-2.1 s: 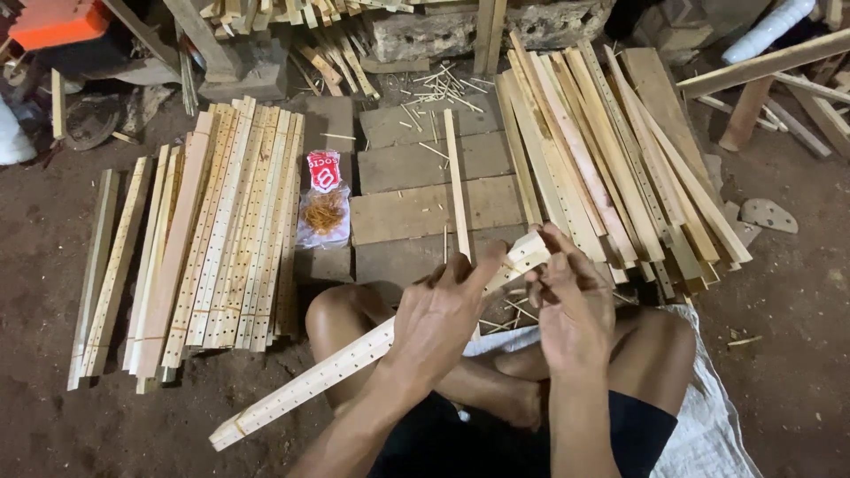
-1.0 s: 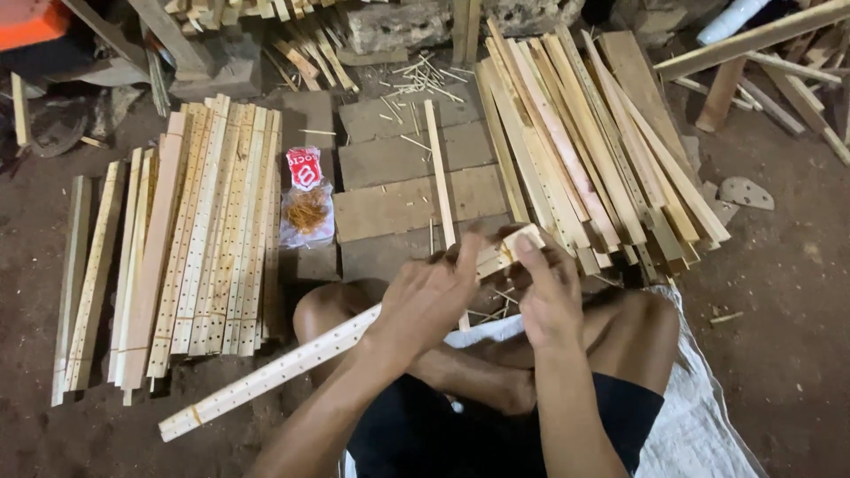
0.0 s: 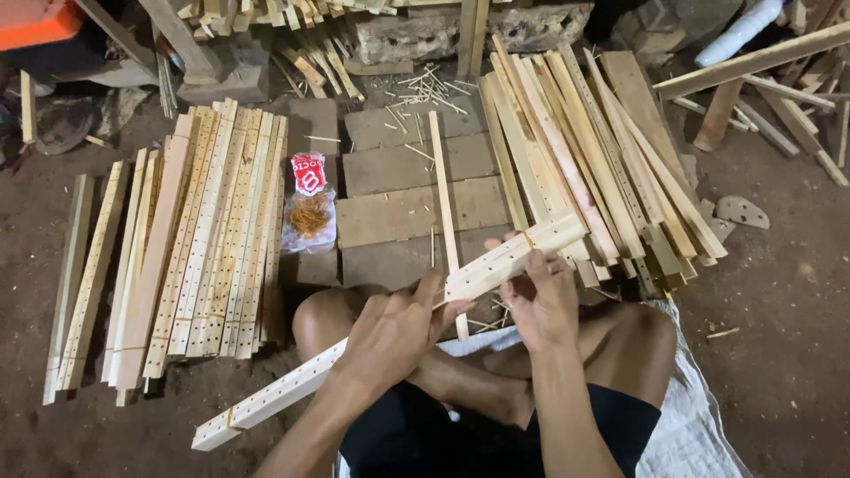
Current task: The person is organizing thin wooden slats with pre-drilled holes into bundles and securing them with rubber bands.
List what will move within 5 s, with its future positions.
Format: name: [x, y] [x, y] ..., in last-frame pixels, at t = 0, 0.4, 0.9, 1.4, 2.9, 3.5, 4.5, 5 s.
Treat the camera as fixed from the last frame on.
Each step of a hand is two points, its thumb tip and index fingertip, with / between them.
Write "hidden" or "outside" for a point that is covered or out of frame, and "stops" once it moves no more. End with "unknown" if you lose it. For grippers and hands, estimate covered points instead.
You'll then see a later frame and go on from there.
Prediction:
banded bundle of drilled wooden slats: [392, 329] [392, 331] [393, 334] [396, 330] [182, 222] [178, 220] [126, 267] [126, 267]
left hand: [465, 311]/[437, 285] [458, 310]/[431, 285] [455, 305]/[433, 288] [442, 305]/[423, 283] [120, 288]/[108, 279] [127, 276]/[95, 261] [135, 256]/[127, 251] [200, 263]/[174, 239]
right hand: [537, 244]/[518, 242] [540, 241]/[521, 249] [495, 265]/[473, 253] [486, 261]/[482, 276] [94, 250]/[102, 213] [116, 251]/[114, 206] [125, 252]/[102, 227] [197, 241]/[185, 219]

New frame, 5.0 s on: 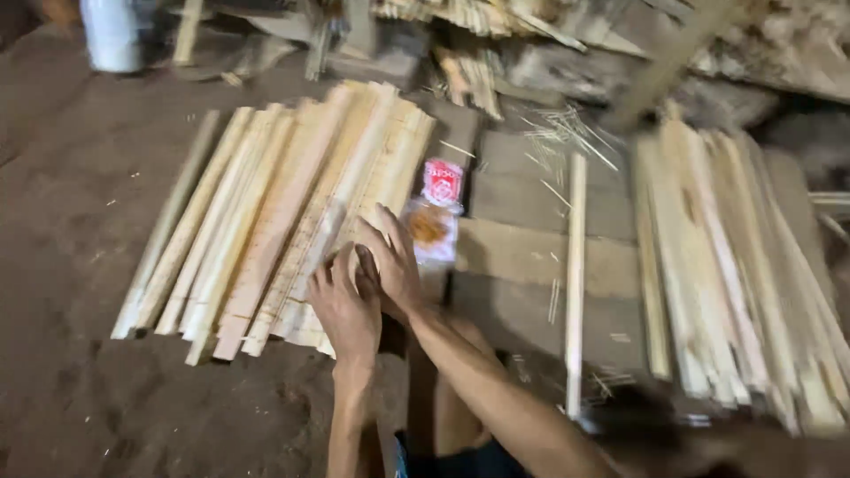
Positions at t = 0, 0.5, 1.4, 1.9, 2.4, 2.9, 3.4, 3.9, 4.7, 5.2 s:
bundle of drilled wooden slats: [691, 246] [691, 246] [655, 245] [597, 274] [561, 269] [561, 281] [559, 267] [579, 261] [680, 317] [583, 335]
left hand: [364, 273]/[352, 244] [598, 375]/[594, 348] [778, 404]/[746, 388] [701, 369]/[713, 366] [650, 363]/[650, 363] [642, 367]/[648, 373] [656, 376]/[654, 363] [666, 394]/[666, 390] outside/[614, 439] outside/[583, 430]
right hand: [361, 246]/[358, 221] [609, 367]/[635, 339] [775, 410]/[775, 402] outside/[693, 461] [717, 414]/[724, 398] [664, 410]/[681, 389] [682, 456]/[676, 415] [670, 477]/[670, 442] outside outside

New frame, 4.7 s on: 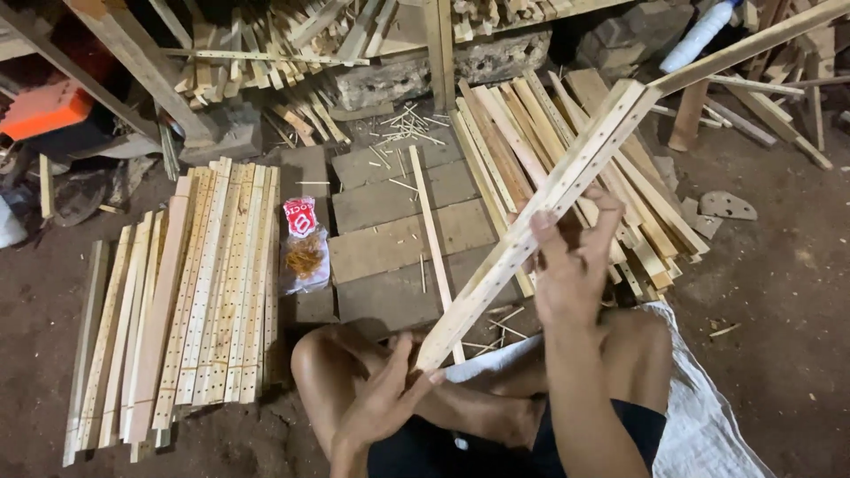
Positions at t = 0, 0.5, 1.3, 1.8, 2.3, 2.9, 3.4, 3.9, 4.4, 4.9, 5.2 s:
bundle of drilled wooden slats: [529, 232] [466, 282] [474, 309] [458, 311] [436, 309] [420, 328] [407, 338] [340, 351] [292, 346] [255, 347] [235, 344]
left hand: [437, 375]/[425, 344] [436, 375]/[408, 350] [435, 410]/[413, 385] [415, 398]/[405, 390] [401, 397]/[392, 386] [382, 414]/[379, 407] [383, 419]/[359, 393] [349, 391]/[340, 384] [297, 357]/[289, 349] [287, 320]/[263, 328] [273, 301]/[257, 282]
right hand: [539, 214]/[594, 187] [485, 260]/[523, 233] [507, 257]/[535, 215] [484, 260]/[507, 218] [499, 255]/[486, 204] [437, 268]/[447, 227] [412, 277]/[427, 247] [336, 315]/[334, 293] [306, 264]/[308, 260] [306, 251]/[311, 249] [307, 230]/[307, 239]

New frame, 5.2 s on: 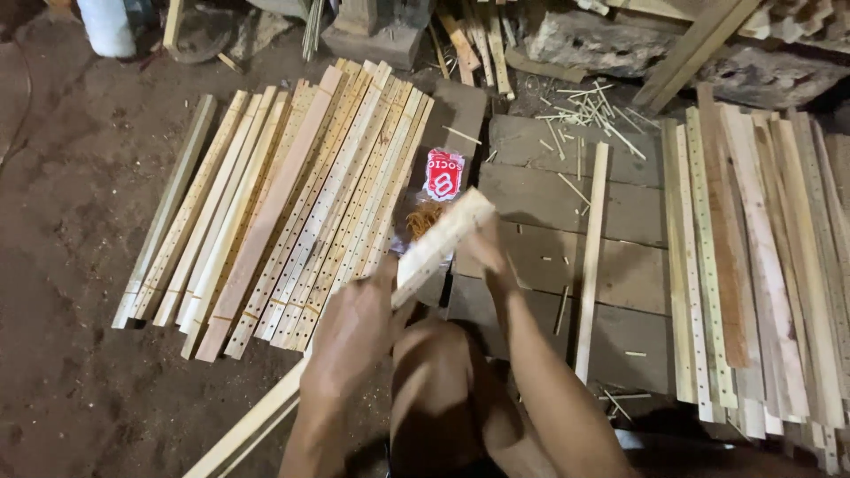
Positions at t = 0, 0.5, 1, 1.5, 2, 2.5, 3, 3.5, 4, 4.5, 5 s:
bundle of drilled wooden slats: [352, 332] [363, 260] [409, 303] [606, 406] [626, 433] [611, 466] [584, 453] outside [524, 455] [551, 467] outside
orange rubber band: [456, 232] [497, 263] [556, 308] [630, 358] [735, 428] outside outside outside outside outside outside
left hand: [409, 296]/[393, 260] [445, 238]/[452, 210] [484, 303]/[495, 276] [661, 439]/[681, 414] [674, 455]/[731, 415] [651, 469]/[678, 440] [640, 467]/[655, 412] [656, 463]/[654, 442] [639, 444]/[647, 469] [638, 460]/[641, 467] outside/[666, 472]
right hand: [450, 198]/[442, 206] [456, 217]/[453, 218] [574, 299]/[575, 299] [659, 403]/[666, 393] [742, 474]/outside outside outside outside outside/[789, 460] outside/[762, 461] outside

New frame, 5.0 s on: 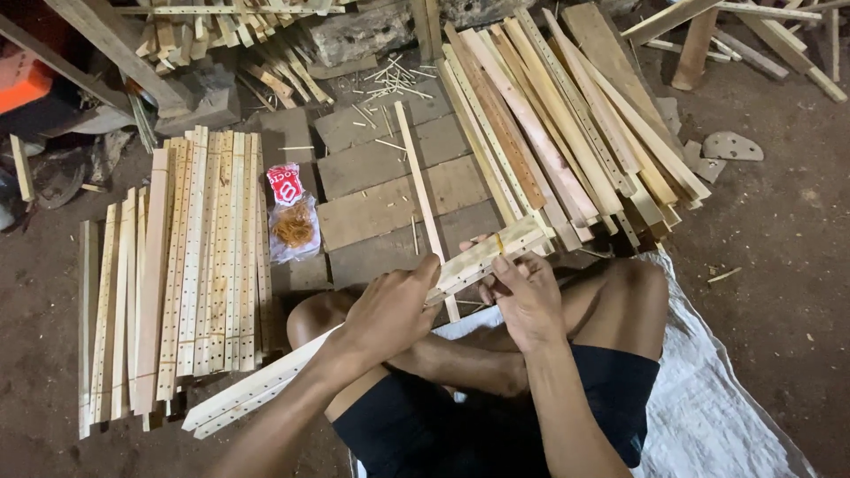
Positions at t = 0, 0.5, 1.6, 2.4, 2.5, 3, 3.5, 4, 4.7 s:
bundle of drilled wooden slats: [372, 328] [369, 332] [427, 223] [212, 258] [225, 269] [273, 290] [270, 277] [349, 311] [340, 328]
orange rubber band: [499, 246] [489, 252] [456, 85] [231, 236] [204, 254] [78, 339] [59, 328] [214, 384] [187, 396]
orange rubber band: hidden hidden [506, 195] [516, 220] [517, 222] [522, 232] [524, 220] [507, 234] [480, 255]
left hand: [430, 307]/[429, 289] [432, 311]/[429, 293] [482, 198]/[476, 189] [66, 225]/[112, 228] [44, 266]/[88, 259] [134, 295]/[164, 305] [435, 284]/[388, 273] [436, 262]/[429, 255] [433, 271]/[437, 248]
right hand: [490, 253]/[497, 259] [490, 258]/[475, 249] [532, 197]/[524, 205] [504, 277]/[506, 232] [510, 282]/[513, 235] [503, 238]/[503, 211] [508, 218]/[509, 200] [485, 245]/[491, 212] [479, 263]/[481, 236]

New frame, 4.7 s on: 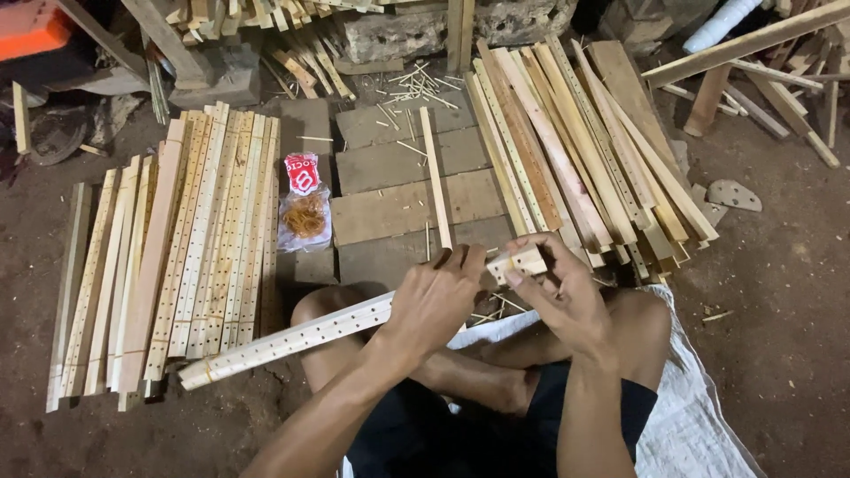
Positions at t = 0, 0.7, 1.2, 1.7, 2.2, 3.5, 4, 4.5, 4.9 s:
bundle of drilled wooden slats: [365, 319] [398, 317] [357, 317] [364, 326] [385, 326] [404, 307] [403, 313] [402, 316] [415, 301]
orange rubber band: [209, 370] [290, 407] [193, 376] [210, 404] [237, 400] [217, 382] [213, 392] [215, 397] [225, 381]
orange rubber band: [514, 263] [497, 226] [504, 239] [511, 252] [508, 255] [551, 241] [543, 245] [532, 243] [557, 237]
left hand: [463, 273]/[470, 251] [488, 248]/[480, 197] [464, 266]/[492, 248] [450, 267]/[465, 253] [485, 284]/[482, 212] [478, 292]/[460, 272] [480, 295]/[460, 264] [472, 297]/[457, 270] [469, 301]/[452, 263]
right hand: [512, 271]/[516, 244] [559, 294]/[591, 255] [521, 257]/[523, 232] [529, 244]/[513, 229] [532, 260]/[507, 232] [500, 263]/[506, 254] [517, 267]/[512, 245] [545, 258]/[538, 232] [542, 261]/[531, 243]

